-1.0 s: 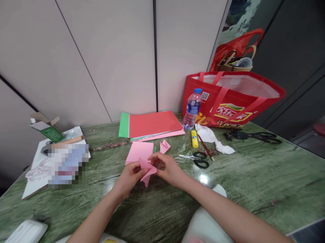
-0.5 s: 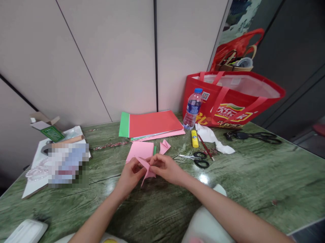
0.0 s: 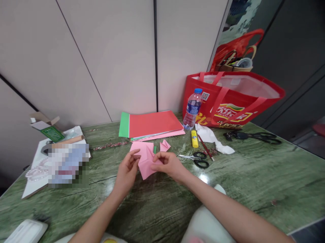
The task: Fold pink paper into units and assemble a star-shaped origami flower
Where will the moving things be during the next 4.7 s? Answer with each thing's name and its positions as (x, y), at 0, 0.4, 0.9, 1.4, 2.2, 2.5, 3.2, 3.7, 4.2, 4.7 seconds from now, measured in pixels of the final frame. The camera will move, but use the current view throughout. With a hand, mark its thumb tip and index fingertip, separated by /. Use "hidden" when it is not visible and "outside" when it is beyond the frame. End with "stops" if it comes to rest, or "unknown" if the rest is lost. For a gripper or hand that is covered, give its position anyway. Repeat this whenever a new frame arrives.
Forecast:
pink origami paper sheet: (147, 164) (150, 163) (152, 168) (155, 173) (152, 176) (149, 177) (149, 164) (146, 157) (145, 158) (148, 163)
left hand: (142, 161)/(141, 151) (145, 163)/(146, 158) (147, 166)/(149, 160) (146, 166)/(149, 161) (146, 166)/(150, 164) (146, 165)/(150, 164) (147, 169)/(148, 152) (145, 161)/(135, 147) (145, 163)/(138, 148) (150, 165)/(146, 155)
right hand: (150, 169)/(154, 164) (153, 158)/(157, 156) (153, 161)/(151, 158) (151, 169)/(151, 162) (151, 167)/(149, 163) (149, 170)/(148, 165) (154, 164)/(156, 161) (155, 161)/(160, 155) (152, 164)/(153, 161) (150, 168)/(155, 164)

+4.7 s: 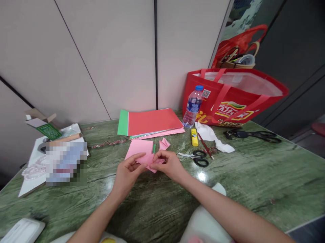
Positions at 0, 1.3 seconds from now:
left hand: (149, 164)/(145, 153) (150, 165)/(148, 169)

